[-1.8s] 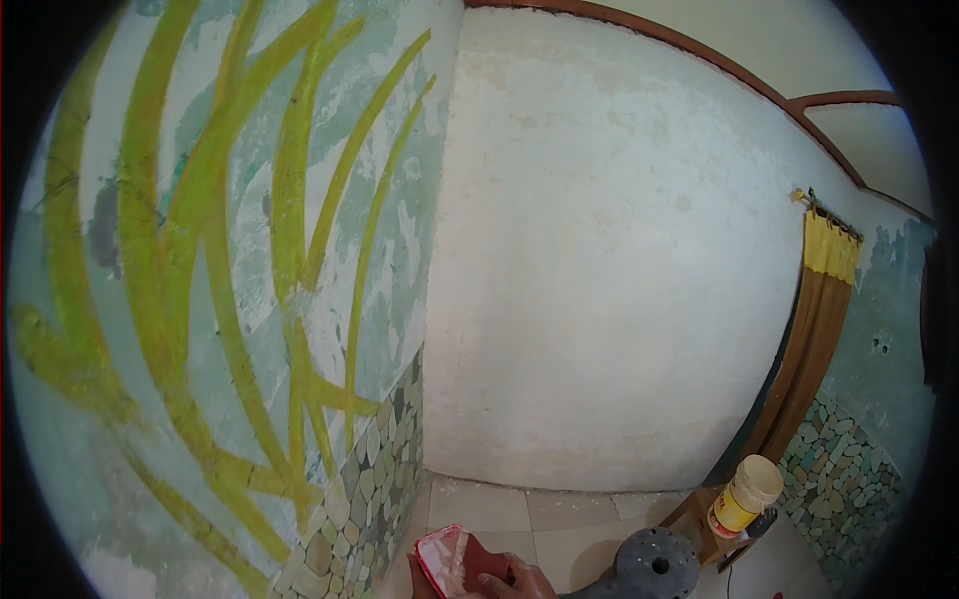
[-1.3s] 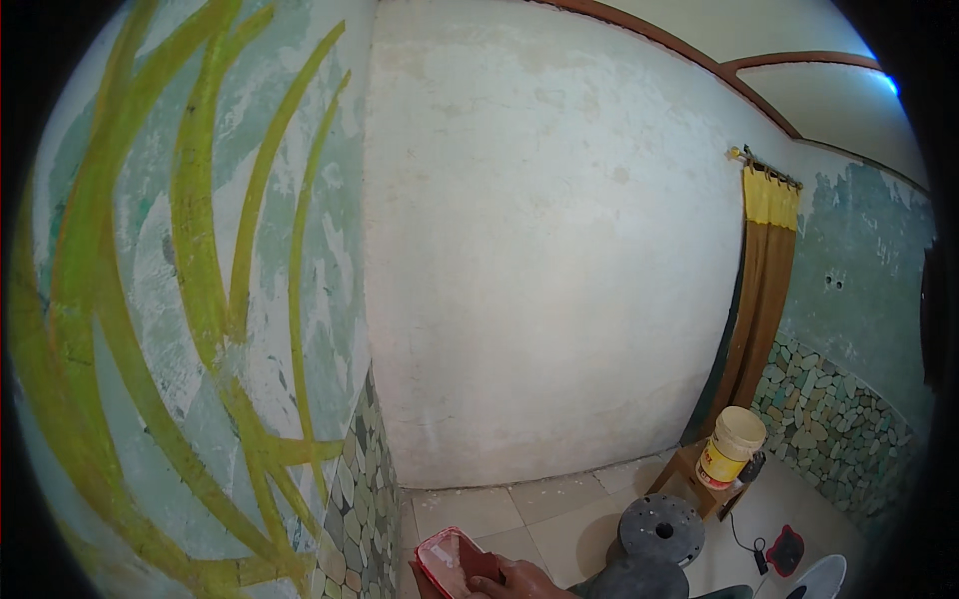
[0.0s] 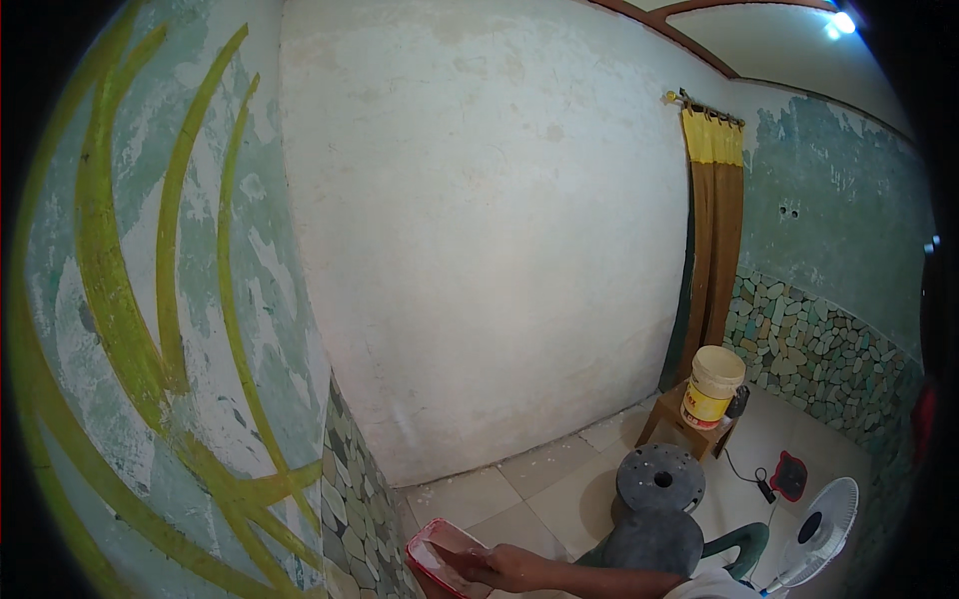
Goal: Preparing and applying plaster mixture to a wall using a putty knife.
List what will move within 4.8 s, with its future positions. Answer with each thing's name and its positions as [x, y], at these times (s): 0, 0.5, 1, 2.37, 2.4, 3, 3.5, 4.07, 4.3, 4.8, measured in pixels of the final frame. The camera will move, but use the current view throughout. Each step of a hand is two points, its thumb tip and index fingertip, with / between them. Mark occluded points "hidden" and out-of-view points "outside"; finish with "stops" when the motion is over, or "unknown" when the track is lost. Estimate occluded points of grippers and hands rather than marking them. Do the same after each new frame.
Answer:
red rectangular plaster tub: [445, 562] [451, 556] [455, 566] [437, 567] [436, 567] [432, 565] [430, 566] [426, 562] [422, 562] [438, 549]
red plastic putty knife: [462, 565] [476, 549] [474, 564] [443, 553] [443, 553] [434, 551] [427, 560] [417, 549] [418, 545] [444, 539]
left hand: [410, 560]/[448, 537] [410, 554]/[437, 532] [405, 562]/[447, 540] [400, 563]/[420, 538] [399, 562]/[420, 537] [386, 567]/[419, 539] [382, 572]/[417, 542] [382, 568]/[414, 540] [391, 563]/[409, 539] [407, 553]/[425, 527]
right hand: [470, 573]/[471, 568] [476, 560]/[473, 548] [486, 570]/[478, 570] [454, 557]/[451, 549] [452, 560]/[450, 553] [450, 560]/[448, 553] [436, 568]/[434, 560] [440, 563]/[432, 556] [446, 559]/[435, 549] [460, 544]/[457, 542]

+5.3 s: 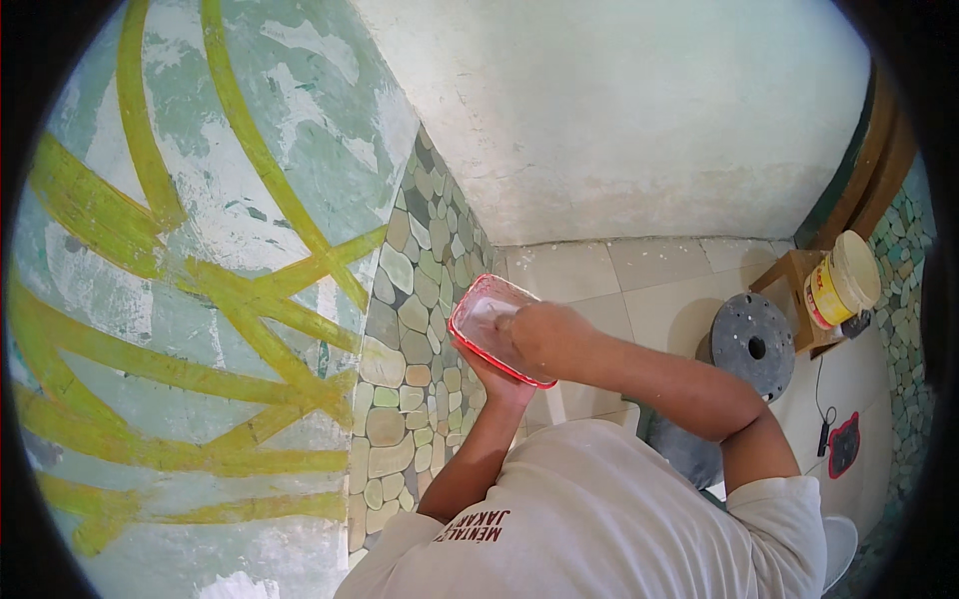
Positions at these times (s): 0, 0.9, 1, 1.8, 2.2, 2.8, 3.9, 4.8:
red rectangular plaster tub: [502, 331] [469, 221] [461, 220] [460, 167] [456, 169] [449, 172] [464, 170] [461, 174]
red plastic putty knife: [502, 325] [464, 218] [454, 213] [458, 145] [459, 130] [446, 139] [450, 139] [453, 141]
left hand: [459, 335]/[495, 302] [428, 235]/[453, 205] [426, 231]/[452, 202] [431, 179]/[445, 157] unknown
right hand: [521, 339]/[514, 327] [473, 223]/[467, 217] [464, 217]/[458, 211] [466, 146]/[455, 144] [468, 129]/[462, 128] [454, 137]/[448, 137] [464, 135]/[452, 135] [465, 138]/[449, 138]

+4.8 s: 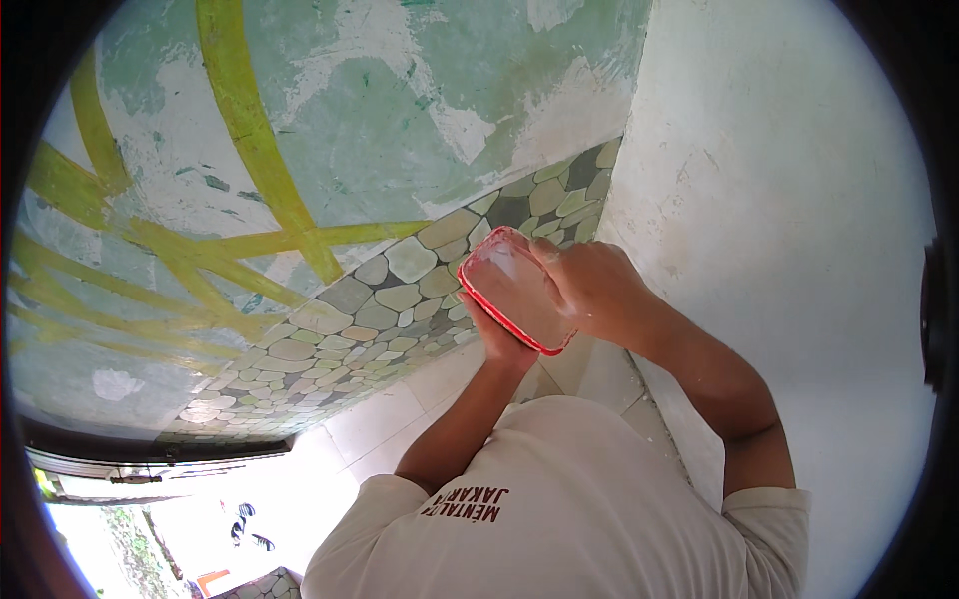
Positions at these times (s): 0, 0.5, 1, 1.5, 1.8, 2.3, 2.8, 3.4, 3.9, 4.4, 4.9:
red rectangular plaster tub: [517, 292] [522, 290] [525, 293] [524, 271] [515, 259] [500, 239] [492, 239] [494, 238] [484, 251] [496, 248] [486, 250]
red plastic putty knife: [538, 265] [532, 276] [537, 274] [560, 248] [554, 222] [541, 227] [548, 239] [618, 201] [609, 164] [619, 116] [609, 140]
left hand: [467, 284]/[508, 253] [468, 286]/[514, 255] [466, 286]/[516, 253] [465, 258]/[518, 234] unknown
right hand: [552, 282]/[542, 254] [550, 296]/[551, 278] [557, 287]/[569, 281] [581, 256]/[575, 251] [574, 238]/[566, 222] [558, 241]/[561, 226] [564, 244]/[565, 232] [631, 202]/[626, 201] [612, 160]/[609, 157] [628, 115]/[624, 112] [611, 134]/[610, 131]

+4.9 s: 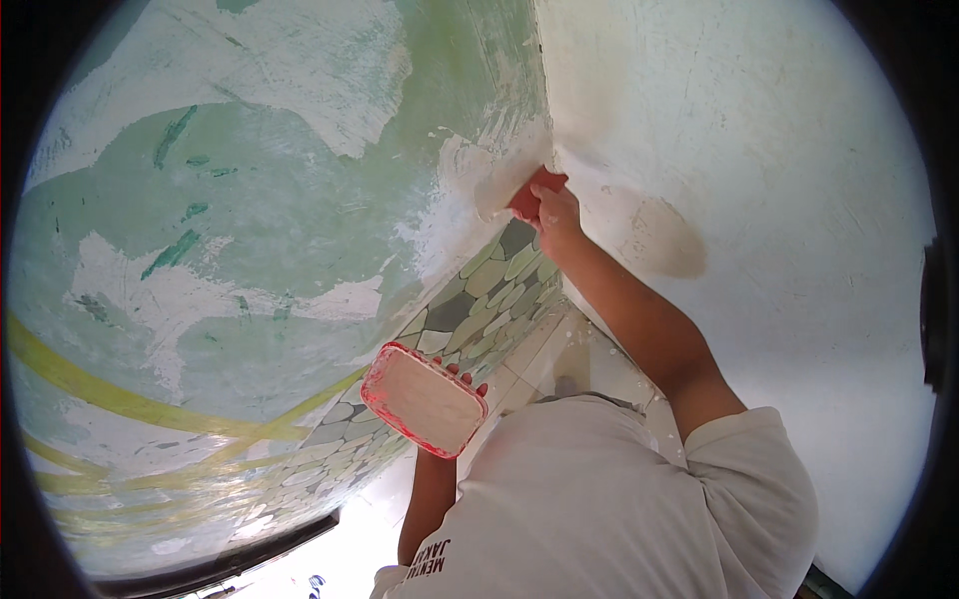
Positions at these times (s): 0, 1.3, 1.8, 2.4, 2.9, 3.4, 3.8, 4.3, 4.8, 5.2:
red rectangular plaster tub: [424, 400] [418, 398] [410, 404] [409, 402] [411, 408] [392, 423] [367, 442] [353, 447] [345, 459] [344, 460]
red plastic putty knife: [535, 195] [488, 206] [547, 197] [534, 191] [529, 209] [502, 267] [451, 291] [455, 278] [449, 256] [468, 263]
left hand: [410, 391]/[435, 359] [405, 388]/[434, 357] [398, 393]/[424, 363] [399, 387]/[426, 360] [398, 399]/[426, 369] [379, 413]/[404, 386] [349, 429]/[371, 403] [341, 434]/[364, 414] [335, 448]/[357, 429] [330, 451]/[354, 432]
right hand: [536, 187]/[534, 181] [491, 204]/[488, 198] [541, 196]/[541, 188] [524, 194]/[522, 188] [539, 214]/[535, 203] [507, 265]/[506, 253] [448, 276]/[445, 274] [462, 283]/[461, 267] [460, 257]/[458, 245] [467, 256]/[467, 248]

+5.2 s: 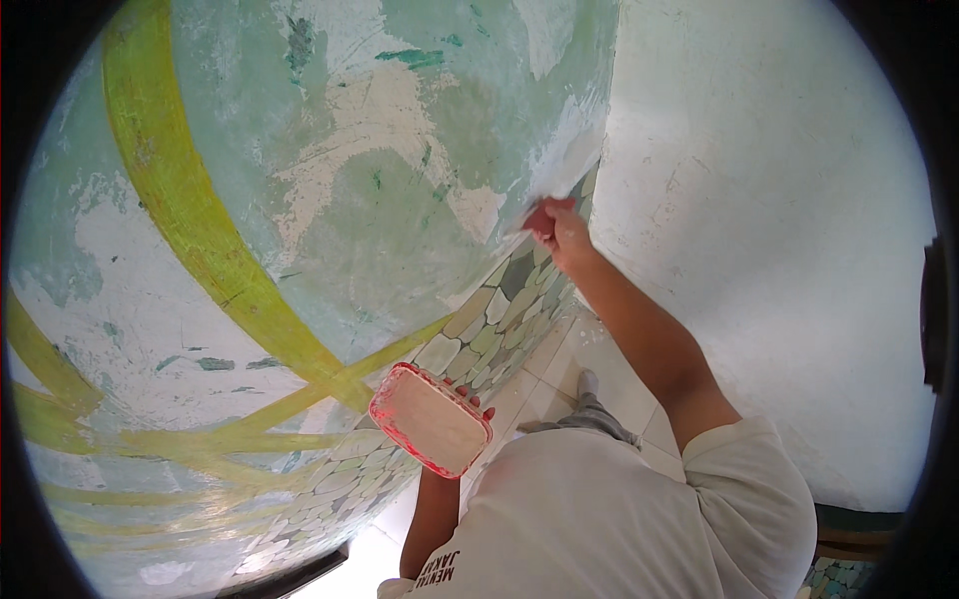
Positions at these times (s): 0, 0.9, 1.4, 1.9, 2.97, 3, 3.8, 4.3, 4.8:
red rectangular plaster tub: [430, 419] [425, 421] [420, 427] [415, 427] [412, 432] [411, 435] [413, 429] [420, 425] [422, 424]
red plastic putty knife: [545, 216] [559, 186] [583, 207] [528, 221] [513, 217] [504, 226] [526, 232] [504, 248] [534, 274]
left hand: [412, 412]/[443, 382] [408, 416]/[438, 384] [405, 419]/[432, 391] [404, 417]/[431, 390] [406, 417]/[433, 393] [403, 426]/[430, 403] [403, 419]/[432, 392] stops
right hand: [546, 208]/[542, 204] [579, 186]/[572, 178] [580, 213]/[584, 197] [534, 228]/[532, 207] [528, 215]/[524, 200] [520, 226]/[516, 211] [533, 249]/[533, 233] [521, 256]/[513, 239] [544, 269]/[540, 259]

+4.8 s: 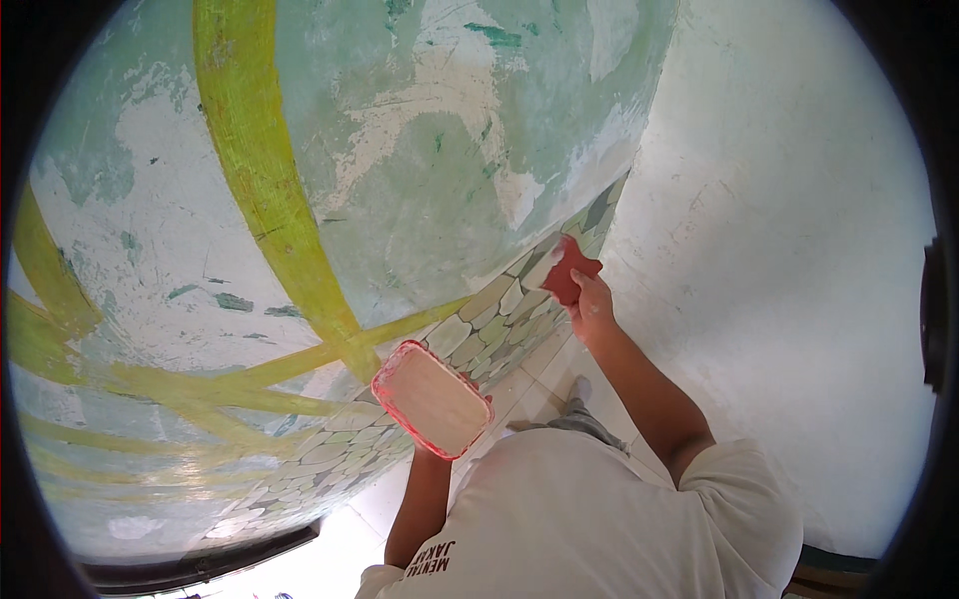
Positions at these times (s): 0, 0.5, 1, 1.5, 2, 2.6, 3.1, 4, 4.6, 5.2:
red rectangular plaster tub: [432, 400] [425, 403] [432, 401] [427, 402] [422, 402] [421, 401] [421, 399] [422, 410] [431, 426] [480, 446]
red plastic putty knife: [562, 268] [574, 189] [596, 217] [551, 206] [581, 259] [597, 221] [602, 192] [574, 201] [549, 233] [605, 185]
right hand: [573, 265]/[570, 255] [572, 180]/[575, 176] [620, 229]/[613, 214] [540, 212]/[555, 197] [584, 259]/[588, 247] [600, 214]/[596, 206] [614, 191]/[609, 183] [579, 201]/[576, 192] [555, 241]/[554, 229] [610, 184]/[608, 177]

